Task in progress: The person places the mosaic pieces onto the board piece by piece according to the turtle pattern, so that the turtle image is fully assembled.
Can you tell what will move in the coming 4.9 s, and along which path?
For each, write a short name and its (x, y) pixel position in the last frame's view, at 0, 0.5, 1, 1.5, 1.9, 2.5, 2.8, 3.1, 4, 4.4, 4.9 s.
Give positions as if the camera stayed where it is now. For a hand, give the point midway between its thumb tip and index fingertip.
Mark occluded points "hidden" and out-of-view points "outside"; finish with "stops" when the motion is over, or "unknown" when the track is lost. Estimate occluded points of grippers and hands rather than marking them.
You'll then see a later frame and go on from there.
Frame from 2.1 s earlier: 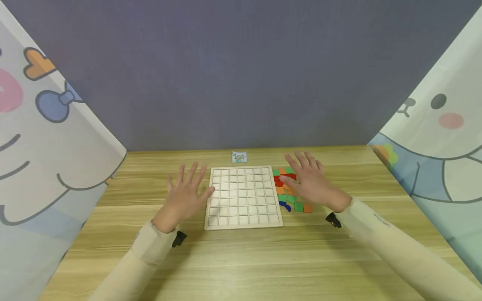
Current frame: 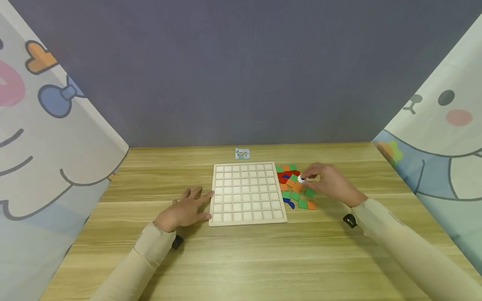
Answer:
white eye tile: (302, 179) (280, 170) (253, 168) (230, 174) (219, 176) stops
right hand: (304, 184) (280, 174) (253, 172) (228, 176) (220, 179) (216, 178) (218, 177) (221, 174) (284, 170) (302, 176) (312, 190)

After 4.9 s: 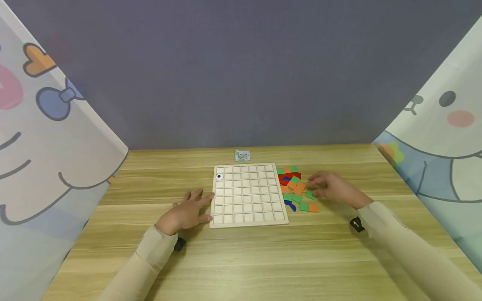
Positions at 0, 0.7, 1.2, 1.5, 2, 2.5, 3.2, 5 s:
green square tile: (310, 195) (310, 195) (306, 193) (289, 185) (243, 181) (220, 184) stops
right hand: (313, 192) (315, 202) (310, 198) (291, 192) (245, 186) (220, 188) (218, 189) (306, 180)

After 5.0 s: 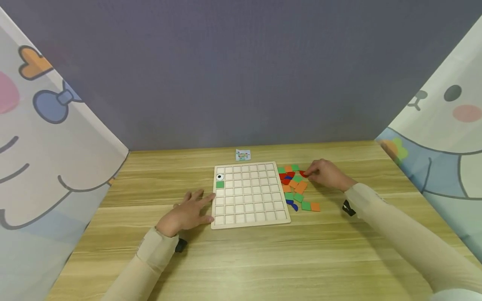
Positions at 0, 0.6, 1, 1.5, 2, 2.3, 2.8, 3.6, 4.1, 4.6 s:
red quarter-circle tile: (304, 173) (307, 173) (311, 174) (310, 176) (308, 174) (287, 166) (240, 173) (228, 177) stops
right hand: (308, 179) (309, 177) (314, 171) (313, 180) (310, 178) (288, 172) (240, 179) (228, 179) (266, 169) (291, 175)

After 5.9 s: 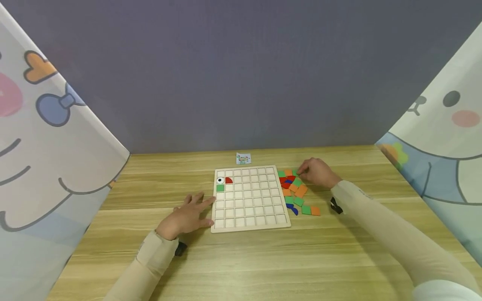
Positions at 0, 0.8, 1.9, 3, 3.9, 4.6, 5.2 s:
green square tile: (295, 172) (249, 184) (228, 188) stops
right hand: (301, 177) (250, 188) (229, 192) (285, 175) (309, 182) (311, 186) (298, 186)

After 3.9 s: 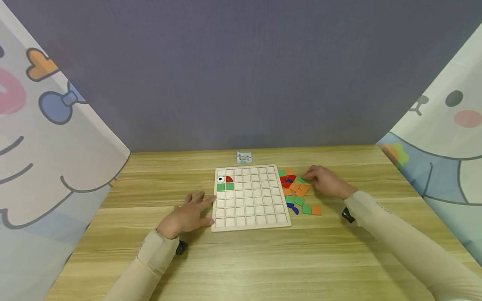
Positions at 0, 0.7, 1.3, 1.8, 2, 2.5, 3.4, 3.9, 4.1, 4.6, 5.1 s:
green square tile: (300, 180) (306, 180) (296, 178) (247, 191) (236, 193) (229, 193) stops
right hand: (309, 181) (312, 185) (299, 185) (249, 197) (237, 199) (229, 200) (250, 184) (290, 182) (297, 185) (302, 185) (303, 183)

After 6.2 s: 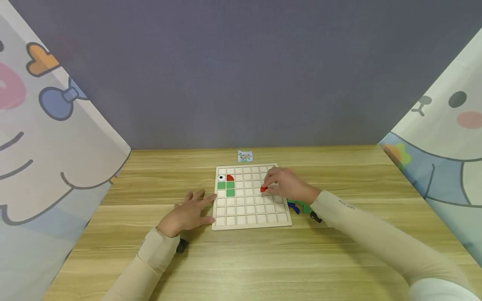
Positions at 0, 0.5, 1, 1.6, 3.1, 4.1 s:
red quarter-circle tile: (264, 189) (235, 198) (234, 202) stops
right hand: (265, 194) (235, 204) (232, 207) (228, 209) (277, 185) (298, 183)

